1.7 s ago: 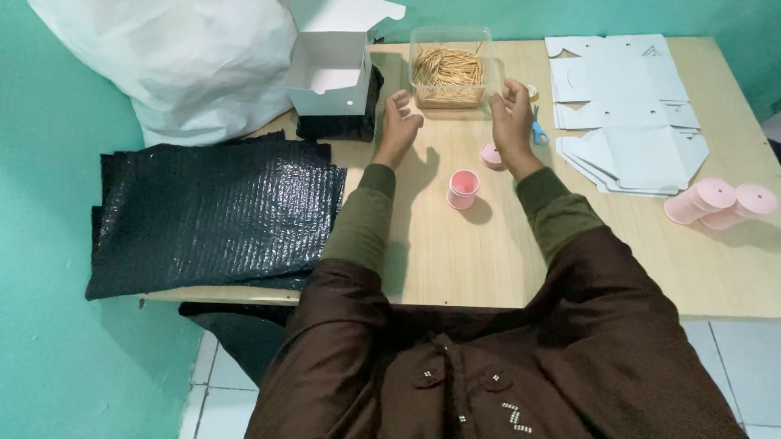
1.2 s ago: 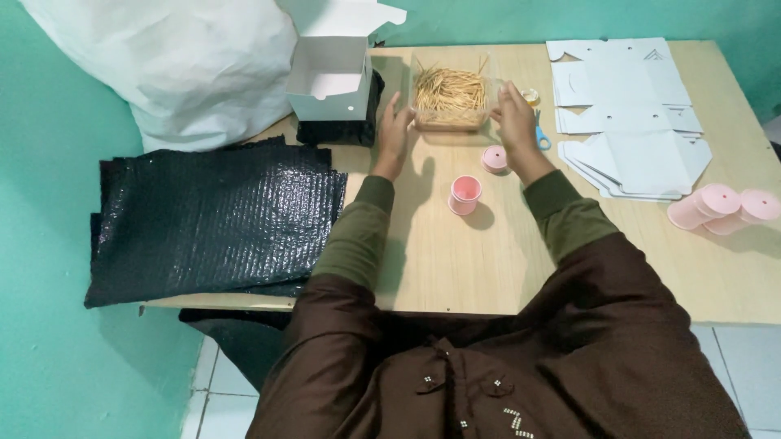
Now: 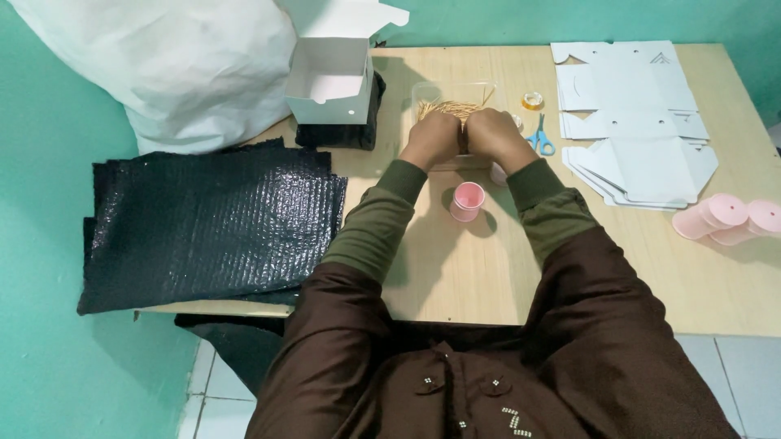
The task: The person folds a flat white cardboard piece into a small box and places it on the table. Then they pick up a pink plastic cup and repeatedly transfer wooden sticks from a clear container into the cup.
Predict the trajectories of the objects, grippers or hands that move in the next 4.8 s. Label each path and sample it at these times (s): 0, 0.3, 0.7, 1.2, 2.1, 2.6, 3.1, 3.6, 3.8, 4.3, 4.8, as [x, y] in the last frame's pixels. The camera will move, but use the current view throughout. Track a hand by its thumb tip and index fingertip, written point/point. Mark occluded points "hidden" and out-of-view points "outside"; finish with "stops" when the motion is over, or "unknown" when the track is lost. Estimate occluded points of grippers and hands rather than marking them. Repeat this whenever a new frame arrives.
small bunch of wooden sticks: hidden hidden [459, 142] [463, 128] [463, 135] [465, 211] hidden hidden hidden hidden hidden
left hand: [452, 143]/[454, 139] [459, 149]/[459, 144] [456, 145]/[457, 142] [457, 131]/[457, 128] [466, 148]/[463, 141] [467, 227]/[467, 217] [449, 148]/[455, 142] [447, 141]/[448, 139] [451, 143]/[455, 142] [461, 149]/[460, 139] [461, 132]/[461, 126]
right hand: [472, 141]/[475, 138] [471, 150]/[474, 144] [466, 144]/[469, 139] [472, 132]/[472, 115] [462, 131]/[467, 117] [471, 215]/[467, 208] [466, 148]/[468, 142] [465, 145]/[475, 141] [465, 147]/[471, 149] [467, 142]/[465, 138] [471, 129]/[471, 119]

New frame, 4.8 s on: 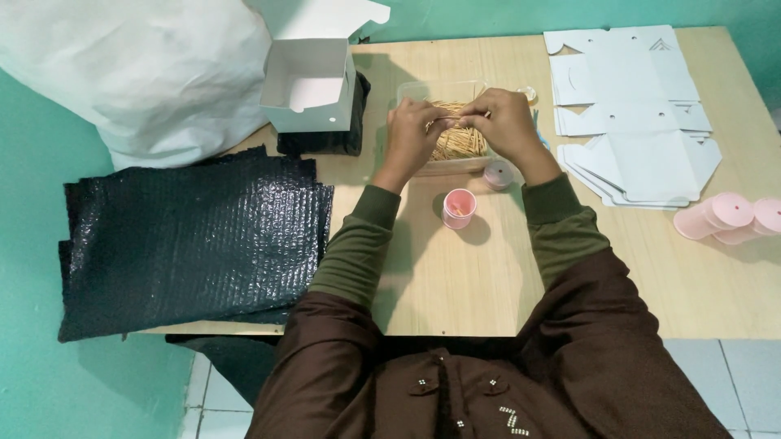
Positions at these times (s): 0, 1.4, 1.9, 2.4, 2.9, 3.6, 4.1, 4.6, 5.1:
small bunch of wooden sticks: [453, 117] [450, 119] [464, 133] [458, 189] hidden hidden hidden hidden hidden
left hand: [450, 124]/[450, 118] [453, 94]/[450, 90] [463, 127]/[458, 117] [466, 198]/[465, 190] [436, 130]/[440, 122] [441, 135]/[442, 128] [447, 106]/[435, 84] [457, 108]/[440, 71] [457, 108]/[437, 65]
right hand: [461, 121]/[460, 109] [446, 141]/[452, 119] [455, 142]/[473, 135] [463, 187]/[455, 186] [455, 129]/[456, 125] [452, 127]/[461, 125] [450, 94]/[450, 92] [449, 94]/[455, 94] [451, 90]/[444, 76]

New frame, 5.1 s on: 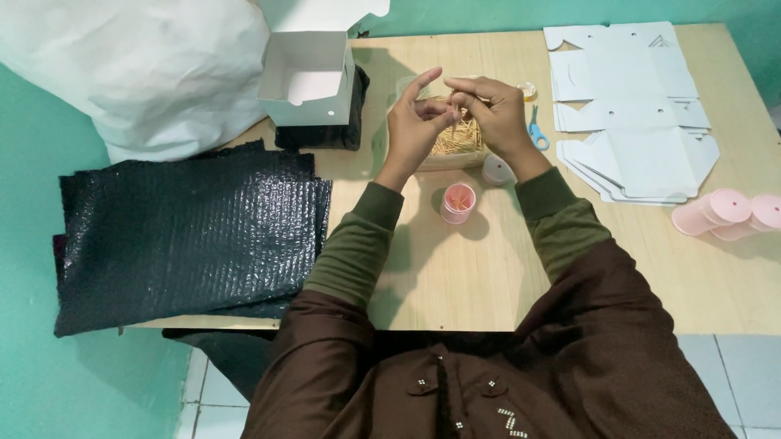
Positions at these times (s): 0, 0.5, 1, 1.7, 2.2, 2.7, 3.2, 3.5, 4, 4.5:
small bunch of wooden sticks: [455, 110] [465, 163] [458, 191] hidden hidden hidden hidden hidden hidden hidden
small bunch of wooden sticks: hidden hidden hidden hidden [449, 112] [453, 93] [456, 90] [457, 86] [466, 90] [468, 190]
left hand: [459, 113]/[439, 70] [466, 173]/[461, 111] [449, 204]/[456, 133] [441, 121]/[440, 116] [442, 118]/[443, 113] [460, 95]/[452, 86] [455, 86]/[456, 80] [462, 83]/[459, 70] [465, 85]/[467, 82] [472, 189]/[476, 173]
right hand: [453, 95]/[446, 81] [469, 158]/[465, 149] [458, 195]/[458, 186] [457, 118]/[459, 116] [459, 118]/[460, 114] [452, 96]/[453, 93] [454, 95]/[454, 96] [455, 90]/[456, 87] [458, 93]/[458, 95] [465, 198]/[467, 189]

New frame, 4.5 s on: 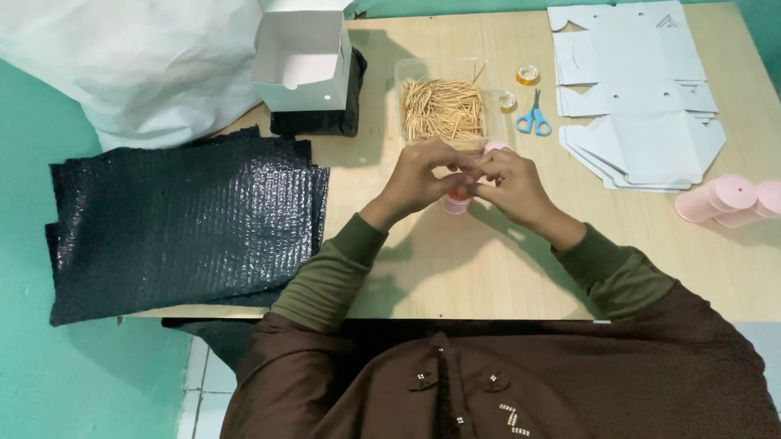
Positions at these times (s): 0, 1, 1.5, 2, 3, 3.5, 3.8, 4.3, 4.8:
small bunch of wooden sticks: hidden hidden [456, 94] [461, 86] [459, 72] [454, 74] [458, 81] [463, 98] [461, 170]
left hand: [471, 179]/[475, 163] [447, 115]/[441, 107] [456, 104]/[454, 91] [453, 94]/[440, 112] [461, 87]/[460, 85] [459, 88]/[458, 82] [462, 93]/[462, 91] [465, 105]/[428, 44] [470, 178]/[453, 115]
right hand: [464, 189]/[466, 179] [461, 106]/[464, 101] [468, 96]/[468, 98] [465, 86]/[464, 76] [464, 71]/[465, 51] [463, 67]/[461, 43] [450, 65]/[455, 63] [470, 79]/[466, 60] [467, 167]/[463, 161]

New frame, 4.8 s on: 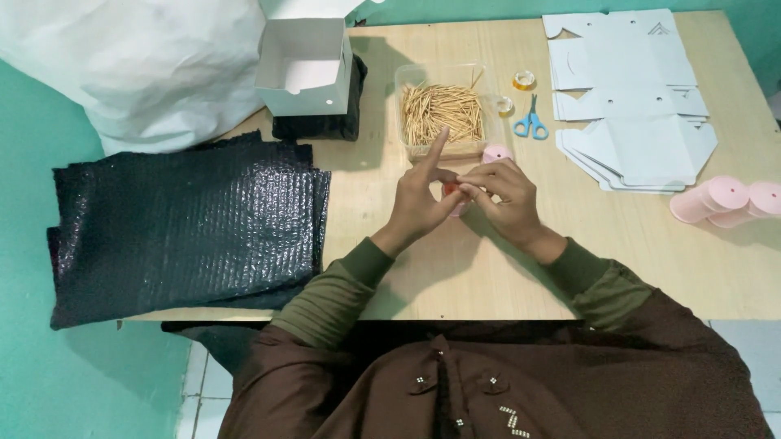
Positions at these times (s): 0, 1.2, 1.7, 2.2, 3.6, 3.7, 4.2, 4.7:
small bunch of wooden sticks: hidden [454, 110] [452, 103] [448, 93] [463, 120] [463, 138] [455, 178] hidden
left hand: [465, 193]/[448, 131] [454, 111]/[454, 112] [437, 110]/[438, 114] [450, 100]/[448, 101] [465, 133]/[463, 125] [467, 151]/[466, 139] [457, 196]/[461, 169] [440, 131]/[447, 118]
right hand: [462, 183]/[458, 177] [458, 110]/[463, 109] [464, 96]/[466, 98] [450, 90]/[456, 94] [459, 109]/[459, 100] [462, 130]/[459, 123] [459, 180]/[459, 178] [457, 122]/[461, 119]

